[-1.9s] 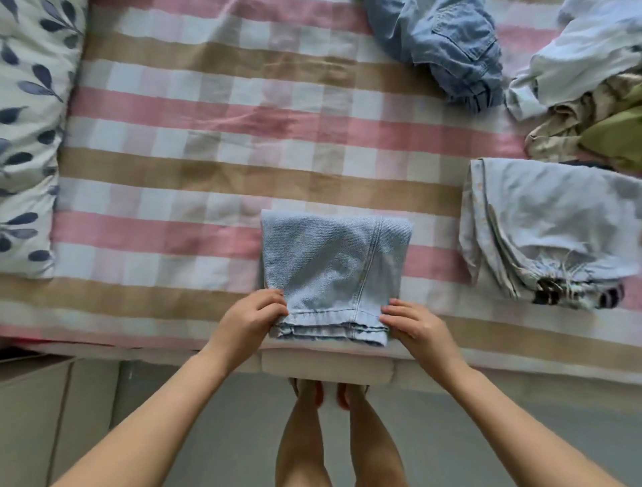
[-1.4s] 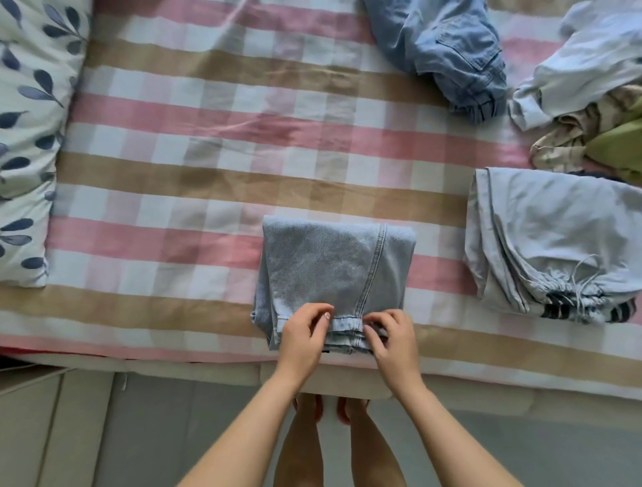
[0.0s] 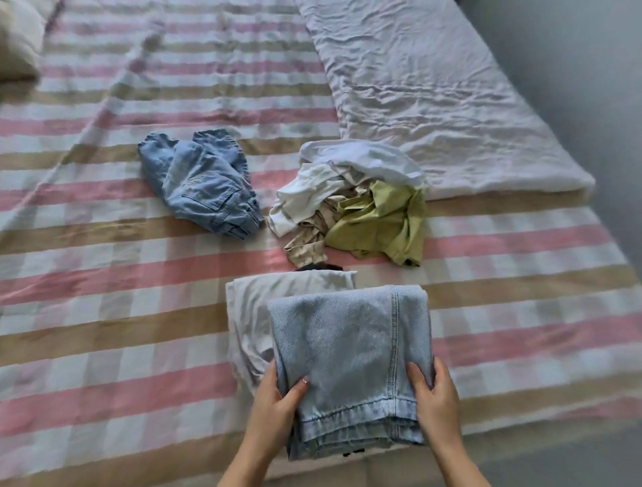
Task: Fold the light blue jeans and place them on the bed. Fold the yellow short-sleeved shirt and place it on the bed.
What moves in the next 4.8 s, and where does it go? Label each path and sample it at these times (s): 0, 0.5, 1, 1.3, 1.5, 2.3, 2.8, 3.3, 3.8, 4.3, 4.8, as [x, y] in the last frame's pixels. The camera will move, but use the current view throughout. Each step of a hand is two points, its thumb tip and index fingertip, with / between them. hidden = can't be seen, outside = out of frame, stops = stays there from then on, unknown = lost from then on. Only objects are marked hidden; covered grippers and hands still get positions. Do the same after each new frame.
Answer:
light blue jeans: [353, 367] [414, 333] [437, 326] [435, 328] [437, 326] [450, 316] stops
yellow short-sleeved shirt: [381, 221] [381, 221] [381, 221] [381, 221] [381, 221] [395, 256] [414, 310] [421, 362] [422, 353] [416, 353] [416, 355]
left hand: [308, 381]/[303, 351] [393, 333]/[374, 308] [412, 329]/[403, 300] [410, 326]/[386, 301] [403, 302]/[375, 277] [392, 247]/[410, 243] [462, 316]/[468, 304] [402, 417]/[411, 388] [373, 340]/[375, 307] [368, 318]/[359, 292] [357, 314]/[355, 295]
right hand: [407, 364]/[408, 369] [463, 321]/[470, 331] [485, 314]/[489, 325] [482, 315]/[487, 314] [465, 283]/[469, 272] [457, 262]/[450, 253] [499, 273]/[448, 291] [486, 368]/[472, 365] [374, 324]/[370, 296] [377, 316]/[374, 297] [383, 299]/[375, 295]

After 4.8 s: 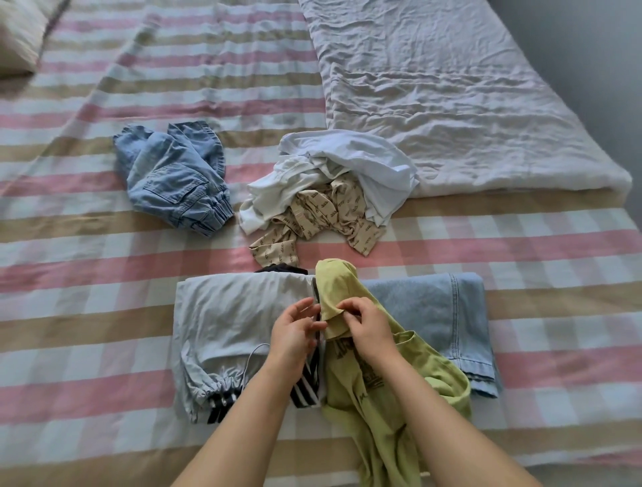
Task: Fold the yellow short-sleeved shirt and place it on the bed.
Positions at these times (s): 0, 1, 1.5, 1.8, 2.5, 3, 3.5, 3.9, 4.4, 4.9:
yellow short-sleeved shirt: [386, 377] outside [353, 384] [347, 373] outside outside outside [94, 344] [92, 348] [90, 349]
left hand: [312, 325]/[313, 303] [397, 385]/[416, 310] [215, 318]/[195, 326] [199, 351]/[189, 338] unknown
right hand: [343, 309]/[335, 304] [537, 275]/[585, 332] [593, 189]/[621, 200] [584, 187]/[560, 188] unknown

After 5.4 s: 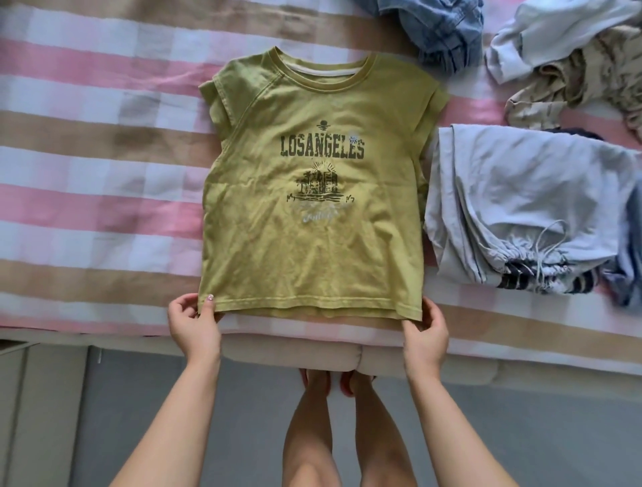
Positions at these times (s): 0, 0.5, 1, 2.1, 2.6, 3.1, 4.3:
yellow short-sleeved shirt: [316, 189] [310, 207] [313, 213] [312, 157] [319, 152] [319, 148] [285, 188]
left hand: [206, 295]/[197, 294] [173, 310]/[169, 311] [185, 318]/[179, 317] [180, 83]/[183, 81] [197, 128]/[185, 126] [210, 179]/[207, 175] [376, 244]/[367, 243]
right hand: [406, 317]/[418, 293] [432, 343]/[433, 327] [428, 327]/[437, 330] [448, 101]/[445, 99] [417, 127]/[439, 111] [409, 195]/[406, 204] [386, 160]/[391, 135]

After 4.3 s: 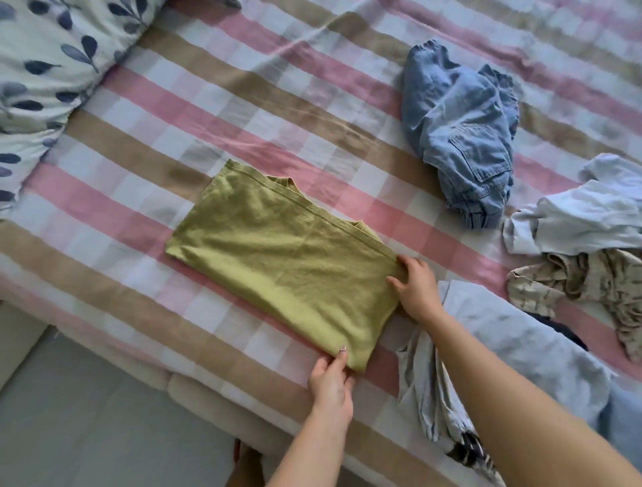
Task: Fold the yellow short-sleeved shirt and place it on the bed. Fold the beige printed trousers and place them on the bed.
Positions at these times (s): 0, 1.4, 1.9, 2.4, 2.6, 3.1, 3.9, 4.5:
yellow short-sleeved shirt: [291, 263] [245, 231] [262, 238] [270, 254] [363, 298] [499, 384] [515, 372] [524, 353]
beige printed trousers: [582, 286] [582, 286] [582, 286] [582, 286] [582, 286] [582, 286] [582, 286] [600, 285]
left hand: [349, 353]/[342, 346] [199, 245]/[207, 232] [215, 215]/[197, 195] [252, 227]/[247, 223] [347, 276]/[345, 262] [472, 360]/[460, 330] [555, 350]/[546, 338] [576, 281]/[604, 273]
right hand: [387, 278]/[399, 258] [251, 195]/[243, 183] [292, 250]/[318, 241] [314, 245]/[310, 248] [418, 295]/[412, 296] [585, 406]/[595, 395] [597, 357]/[582, 341] [576, 283]/[598, 283]

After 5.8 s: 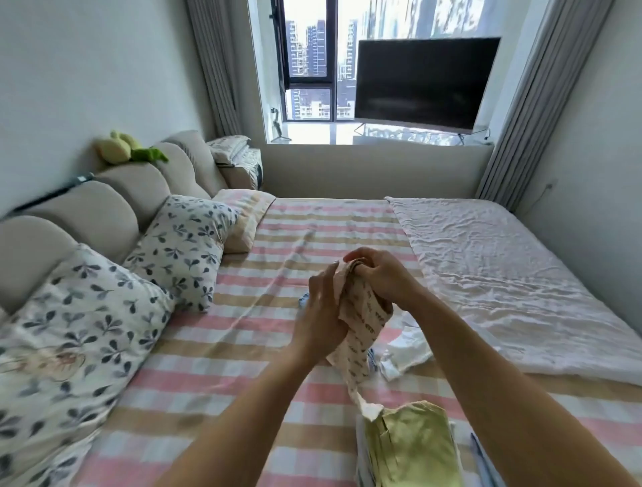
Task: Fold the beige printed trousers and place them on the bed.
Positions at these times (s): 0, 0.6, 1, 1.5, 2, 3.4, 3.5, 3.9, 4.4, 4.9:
beige printed trousers: [359, 326] [264, 350] [266, 355] [296, 372] [281, 380] [263, 302] [259, 280] [251, 275] [270, 396] [281, 437]
left hand: [339, 316]/[335, 265] [206, 239]/[210, 259] [219, 264]/[219, 275] [268, 294]/[271, 286] [254, 295]/[278, 296] [241, 236]/[238, 232] [234, 218]/[231, 213] [223, 256]/[226, 246] [252, 420]/[251, 420] outside
right hand: [358, 262]/[342, 259] [334, 273]/[329, 275] [319, 267]/[324, 274] [275, 296]/[280, 301] [266, 307]/[279, 304] [271, 234]/[271, 233] [268, 220]/[267, 216] [267, 255]/[265, 250] [284, 413]/[283, 415] outside

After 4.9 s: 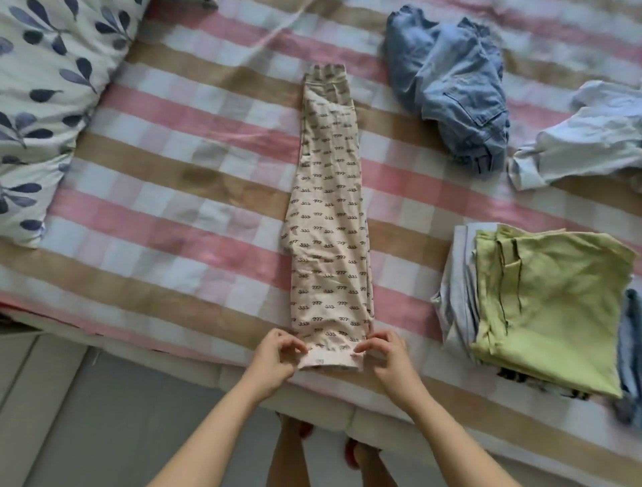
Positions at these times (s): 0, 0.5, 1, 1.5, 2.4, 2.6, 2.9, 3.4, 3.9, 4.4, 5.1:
beige printed trousers: [329, 226] [330, 239] [330, 244] [332, 213] [333, 227] [333, 227] [333, 227] [330, 219] [333, 197] [335, 190] [332, 253]
left hand: [290, 369]/[307, 354] [311, 346]/[294, 330] [301, 244]/[279, 221] [303, 153]/[297, 149] [319, 207]/[328, 195] [308, 222]/[313, 206] [307, 323]/[324, 319] [314, 357]/[316, 351] [306, 214]/[303, 228] [302, 194]/[301, 208] [297, 309]/[291, 290]
right hand: [378, 368]/[353, 354] [362, 351]/[370, 338] [363, 248]/[367, 251] [351, 150]/[355, 144] [348, 199]/[341, 189] [361, 220]/[358, 206] [358, 342]/[346, 337] [359, 359]/[349, 343] [357, 237]/[358, 249] [355, 209]/[355, 214] [360, 312]/[362, 306]

